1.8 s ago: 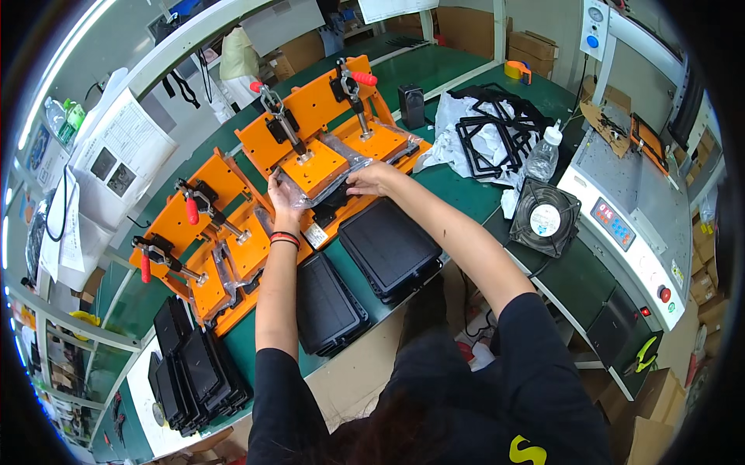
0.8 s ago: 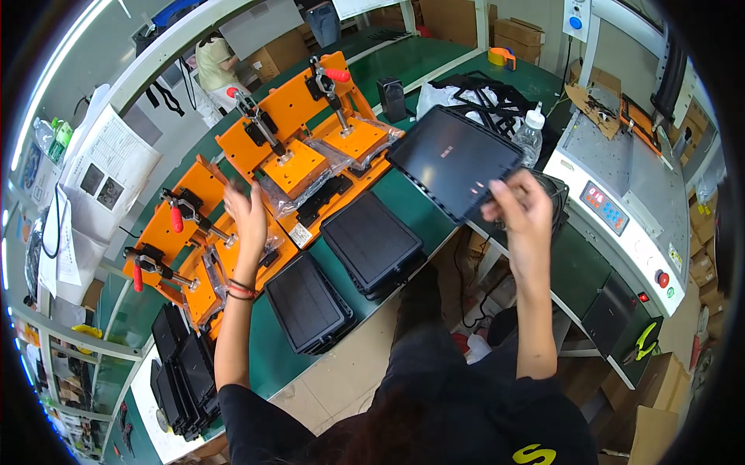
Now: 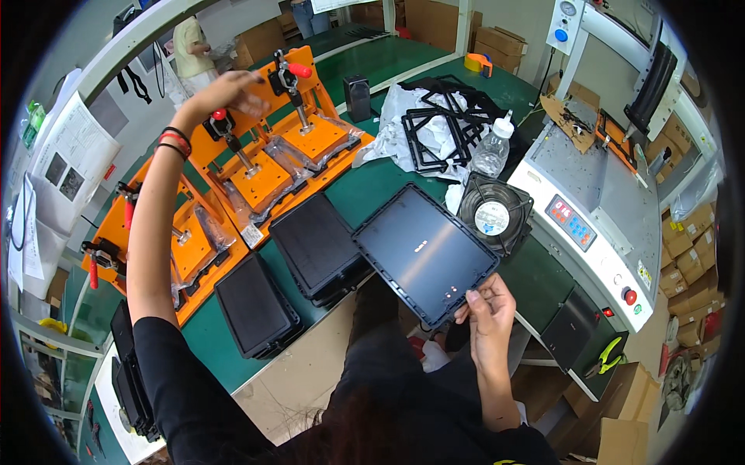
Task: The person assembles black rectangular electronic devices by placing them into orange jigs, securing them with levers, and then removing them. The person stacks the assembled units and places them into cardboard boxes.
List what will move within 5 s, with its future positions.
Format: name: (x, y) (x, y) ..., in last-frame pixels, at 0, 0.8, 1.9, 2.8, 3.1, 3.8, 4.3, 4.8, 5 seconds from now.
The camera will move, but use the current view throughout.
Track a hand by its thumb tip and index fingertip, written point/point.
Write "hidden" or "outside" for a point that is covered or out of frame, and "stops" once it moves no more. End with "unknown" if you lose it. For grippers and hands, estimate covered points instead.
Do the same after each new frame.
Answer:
black rectangular device: (425, 255) (420, 264) (241, 293) (214, 269) (236, 268) (255, 295) (238, 291) stops
left hand: (258, 73)/(260, 83) (254, 90)/(244, 86) (138, 254)/(191, 223) (126, 216)/(178, 199) (173, 190)/(210, 198) (229, 222)/(248, 231) (306, 306)/(303, 275) (558, 279)/(560, 271) (553, 277)/(553, 274)
right hand: (471, 287)/(475, 293) (485, 313)/(486, 313) (282, 357)/(263, 347) (241, 330)/(248, 320) (250, 325)/(261, 323) (256, 341)/(269, 363) (348, 329)/(350, 325) unknown

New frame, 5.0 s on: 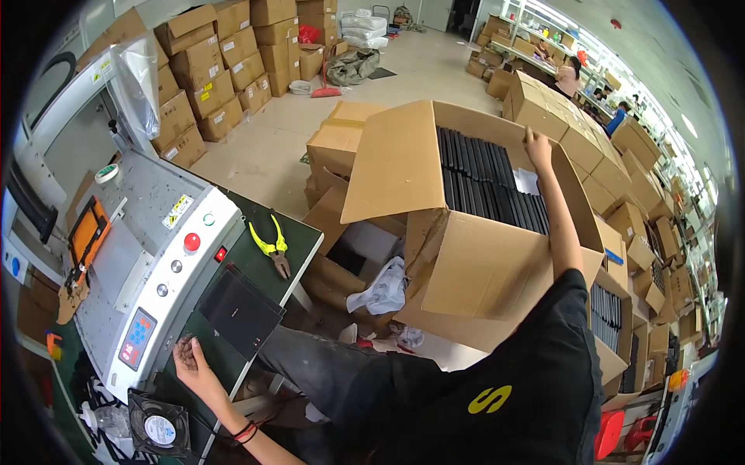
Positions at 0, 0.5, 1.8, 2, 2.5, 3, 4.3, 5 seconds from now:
black plastic frame: hidden (512, 97) (210, 349) (205, 351) (217, 301) (108, 218) (82, 273) (82, 273)
black plastic frame: (88, 231) (88, 231) (88, 231) (88, 231) (81, 254) (36, 324) outside (284, 430)
left hand: (192, 340)/(190, 335) (181, 350)/(184, 341) (246, 403)/(190, 412) (165, 380)/(127, 386) (88, 235)/(51, 270) unknown
right hand: (525, 131)/(530, 137) (523, 111)/(519, 111) (263, 359)/(238, 347) (269, 330)/(247, 320) (291, 332)/(283, 320) (154, 274)/(143, 259) (195, 250)/(186, 201) (242, 375)/(204, 430)

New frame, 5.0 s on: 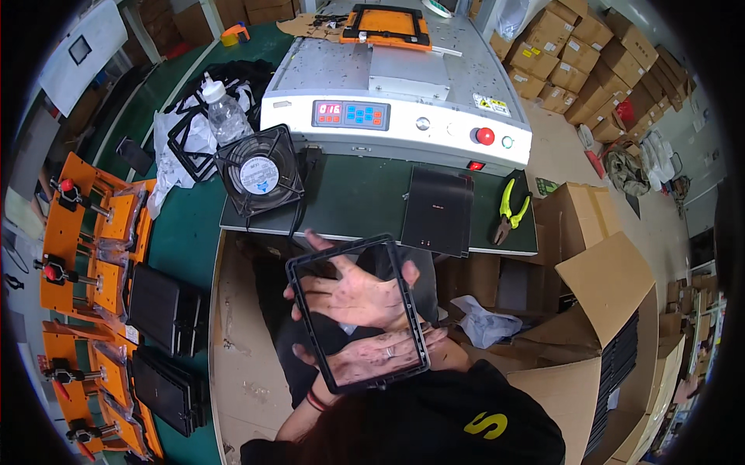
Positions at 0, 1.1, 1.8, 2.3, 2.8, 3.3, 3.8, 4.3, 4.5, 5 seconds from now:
black plastic frame: (357, 313) hidden (317, 305) (323, 305) (332, 307) (339, 286) (249, 336) (146, 432) (148, 438) (92, 380)
flat black panel: (439, 210) (348, 305) (341, 312) (338, 307) (335, 304) (343, 284) (264, 328) (159, 415) (160, 424) (102, 358)
right hand: (422, 258)/(313, 230) (380, 356)/(375, 356) (368, 366)/(358, 368) (366, 357)/(353, 359) (371, 397)/(344, 327) (370, 287)/(357, 263) (290, 313)/(274, 275) (223, 427)/(182, 413) (214, 440)/(189, 439) (129, 374)/(126, 374)

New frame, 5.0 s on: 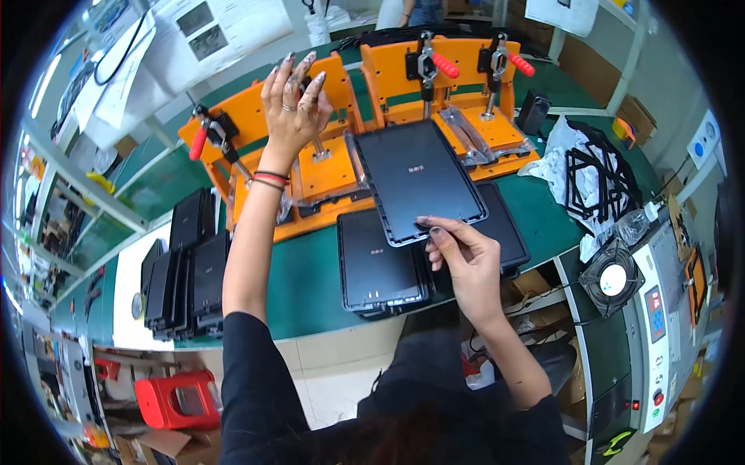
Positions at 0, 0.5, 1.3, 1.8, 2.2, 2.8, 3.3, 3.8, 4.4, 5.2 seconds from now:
black rectangular device: hidden (319, 185) (330, 187) (336, 199) (303, 266) (298, 274) stops
black plastic frame: (419, 181) (368, 207) (370, 199) (427, 184) (369, 195) (371, 181) (364, 199) (335, 192) stops
flat black panel: (419, 179) (368, 207) (370, 199) (427, 184) (369, 195) (371, 181) (364, 199) (335, 192) stops
red-handled clamp lever: (298, 93) (287, 34) (290, 40) stops
clear plastic film: (338, 188) (338, 188) (338, 188) (338, 188) (338, 188) (338, 188) (334, 176) (304, 161) (300, 153) (323, 174)
left hand: (319, 90)/(320, 67) (299, 7)/(295, 10) (318, 204)/(323, 186) (307, 231)/(311, 209) (264, 308)/(267, 291) (297, 254)/(308, 238) (289, 156)/(320, 143) (287, 133)/(307, 125) (292, 131)/(318, 124) (295, 150)/(313, 159)
right hand: (438, 234)/(424, 223) (380, 219)/(368, 219) (376, 200)/(366, 202) (439, 199)/(424, 198) (392, 190)/(380, 192) (407, 177)/(393, 180) (388, 194)/(380, 199) (338, 199)/(332, 199) (337, 194)/(331, 189) (375, 176)/(367, 179)

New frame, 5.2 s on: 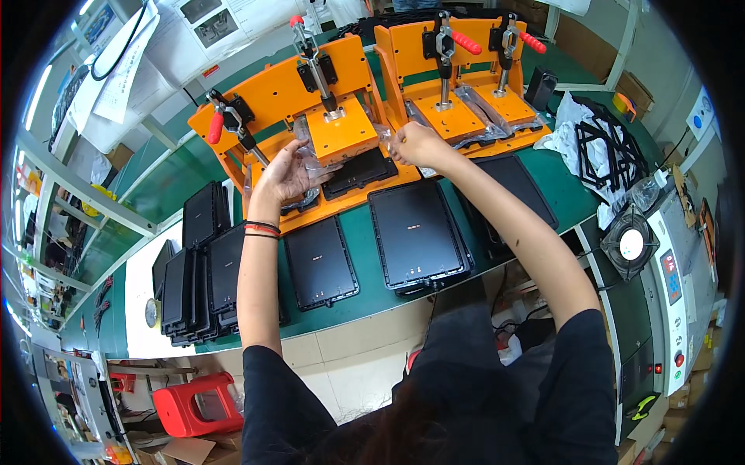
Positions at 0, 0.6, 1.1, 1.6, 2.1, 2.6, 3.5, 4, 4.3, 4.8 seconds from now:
clear plastic film: (343, 155) (352, 153) (353, 155) (365, 155) (373, 157) (365, 170) (376, 163) (375, 164) (370, 167) (362, 168)
left hand: (312, 132)/(331, 141) (307, 136)/(323, 137) (310, 143)/(330, 146) (299, 149)/(322, 160) (318, 169)/(322, 168) (315, 174)/(318, 166) (329, 184)/(324, 160) (330, 184)/(318, 151) (337, 178)/(309, 135) (345, 173)/(312, 131)
right hand: (397, 153)/(388, 157) (394, 143)/(395, 149) (384, 130)/(385, 130) (392, 154)/(401, 156) (385, 114)/(399, 131) (379, 136)/(376, 140) (375, 113)/(371, 113) (383, 99)/(387, 77) (385, 146)/(380, 130) (386, 164)/(375, 143)

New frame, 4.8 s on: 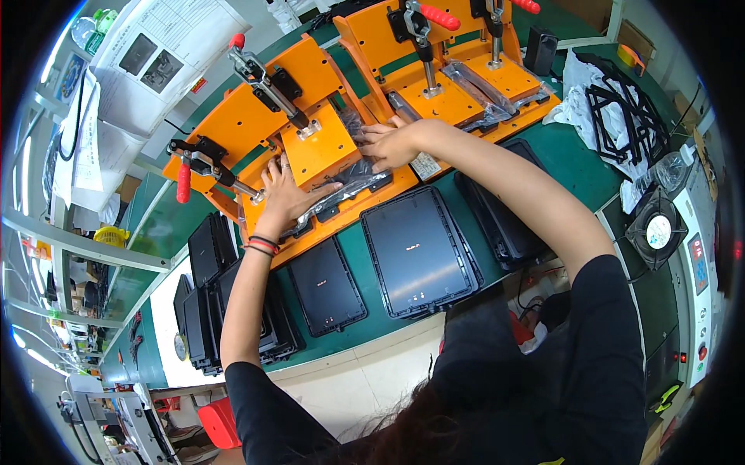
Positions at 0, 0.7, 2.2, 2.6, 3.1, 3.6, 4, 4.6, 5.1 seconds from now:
black rectangular device: (326, 286) (326, 286) (326, 286) (333, 312) (356, 398) (516, 241) (515, 177) (614, 256) hidden
red-handled clamp lever: (237, 42) (237, 42) (268, 73) (276, 107) (276, 107) (276, 107) (276, 107) (276, 107) hidden
clear plastic film: (346, 186) (347, 189) (373, 196) (373, 196) (373, 196) (373, 196) (373, 196) hidden hidden
left hand: (333, 188)/(291, 150) (325, 209)/(312, 172) (286, 64)/(277, 41) (285, 346)/(265, 333) (284, 396)/(303, 354) (340, 110)/(429, 104) (456, 86)/(469, 114) (646, 136)/(641, 113) unknown
right hand: (374, 170)/(360, 148) (382, 187)/(349, 127) (365, 365)/(351, 350) (359, 360)/(351, 348) (395, 440)/(378, 441) (528, 331)/(528, 332) (540, 249)/(539, 229) (611, 325)/(630, 301) unknown

